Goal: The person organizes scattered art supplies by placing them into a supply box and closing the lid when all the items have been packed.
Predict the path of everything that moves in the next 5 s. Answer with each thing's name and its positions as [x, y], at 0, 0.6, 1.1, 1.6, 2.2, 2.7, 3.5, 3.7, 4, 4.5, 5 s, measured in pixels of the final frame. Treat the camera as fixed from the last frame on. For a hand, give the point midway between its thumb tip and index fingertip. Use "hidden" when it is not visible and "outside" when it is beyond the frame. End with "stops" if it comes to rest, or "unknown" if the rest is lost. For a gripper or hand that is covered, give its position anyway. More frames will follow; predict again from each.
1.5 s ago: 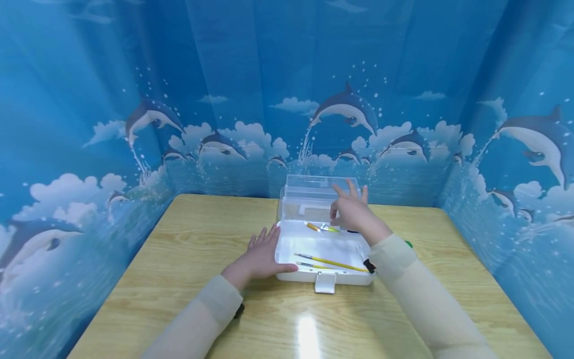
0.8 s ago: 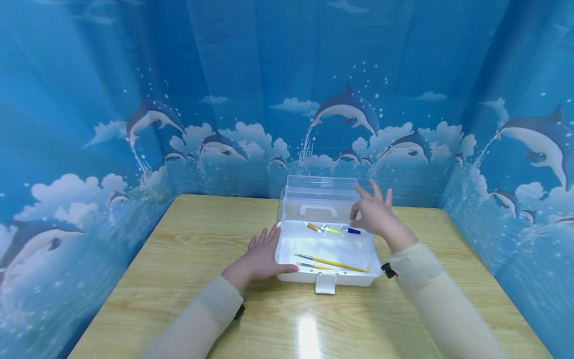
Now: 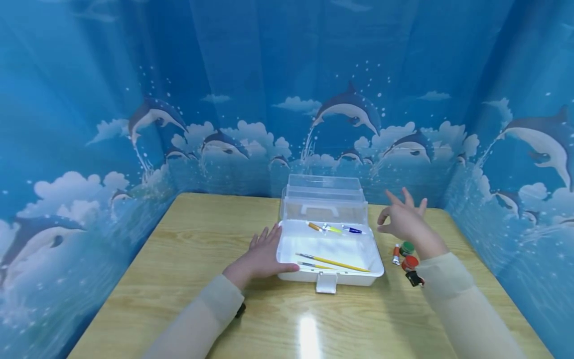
small red paint tube: [396, 254] [396, 254] [396, 254] [396, 254] [395, 257] [393, 255] [388, 249] [390, 244] [390, 237] [389, 227] [380, 221]
right hand: [378, 231] [390, 244] [392, 249] [394, 252] [393, 253] [391, 253] [388, 246] [391, 245] [392, 241] [391, 235] [381, 228]

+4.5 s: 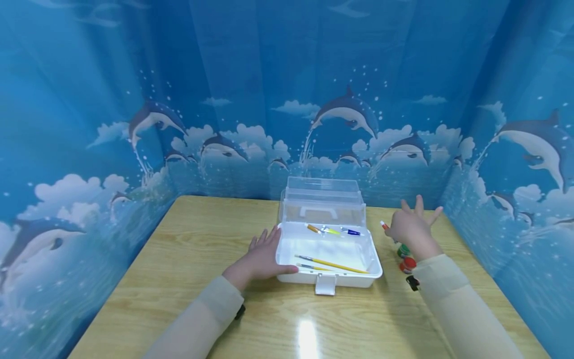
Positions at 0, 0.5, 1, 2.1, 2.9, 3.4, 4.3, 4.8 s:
small red paint tube: [387, 228] [378, 222] [363, 213] [327, 211] [308, 216] [299, 220] [295, 227] [297, 232]
right hand: [389, 236] [380, 230] [365, 222] [329, 220] [308, 224] [301, 226] [296, 231] [297, 231]

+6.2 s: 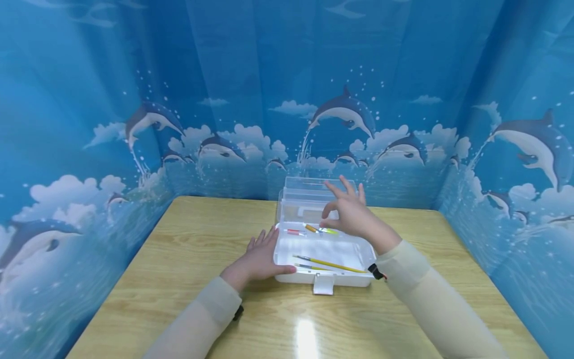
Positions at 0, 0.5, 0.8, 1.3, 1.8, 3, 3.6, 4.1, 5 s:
red-lidded paint pot: [406, 264] [406, 264] [406, 264] [406, 264] [406, 264] [406, 264] [405, 264] [404, 264] [406, 252]
right hand: [321, 225] [339, 226] [350, 227] [371, 234] [390, 240] [405, 258] [405, 262] [404, 266] [406, 257]

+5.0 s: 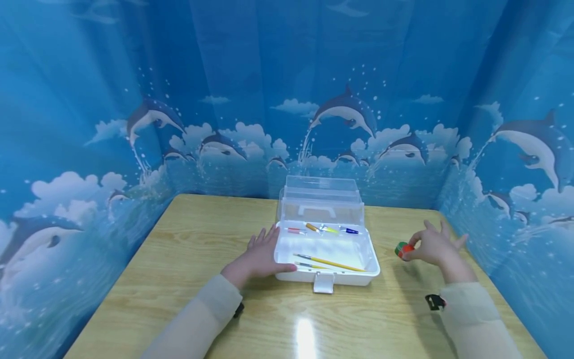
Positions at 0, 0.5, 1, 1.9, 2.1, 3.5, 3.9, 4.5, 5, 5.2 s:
red-lidded paint pot: [407, 251] [405, 235] [389, 215] [362, 195] [356, 193] [337, 196] stops
right hand: [406, 257] [403, 237] [387, 216] [362, 197] [355, 195] [336, 198] [336, 197] [345, 194] [358, 197] [363, 199]

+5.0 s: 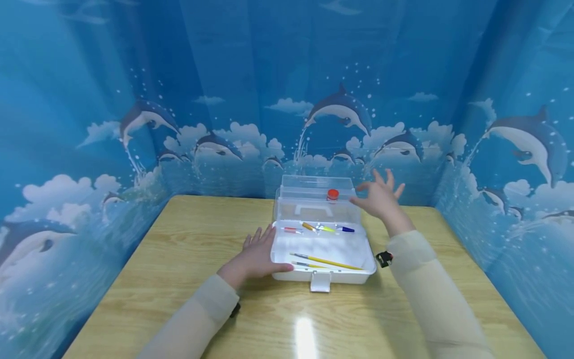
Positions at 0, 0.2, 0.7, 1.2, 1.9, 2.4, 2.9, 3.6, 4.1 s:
right hand: [354, 195] [358, 197] [369, 204] [378, 215] [392, 230] [397, 239] [398, 243] [399, 246] [399, 249]

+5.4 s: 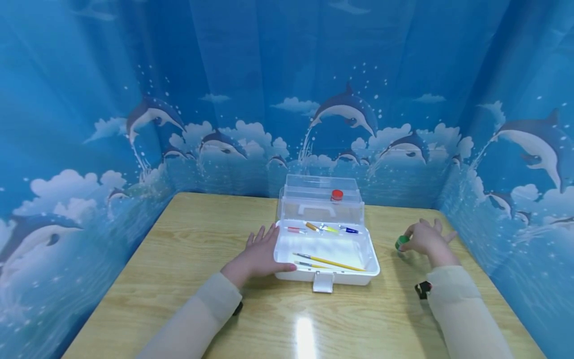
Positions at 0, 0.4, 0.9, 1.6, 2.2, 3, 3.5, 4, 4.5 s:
green-lidded paint pot: [402, 242] [401, 234] [397, 220] [373, 200] [355, 191] [326, 187] [317, 186] [308, 189] [305, 194]
right hand: [402, 246] [400, 237] [396, 222] [372, 202] [354, 194] [324, 189] [314, 189] [305, 193] [302, 197]

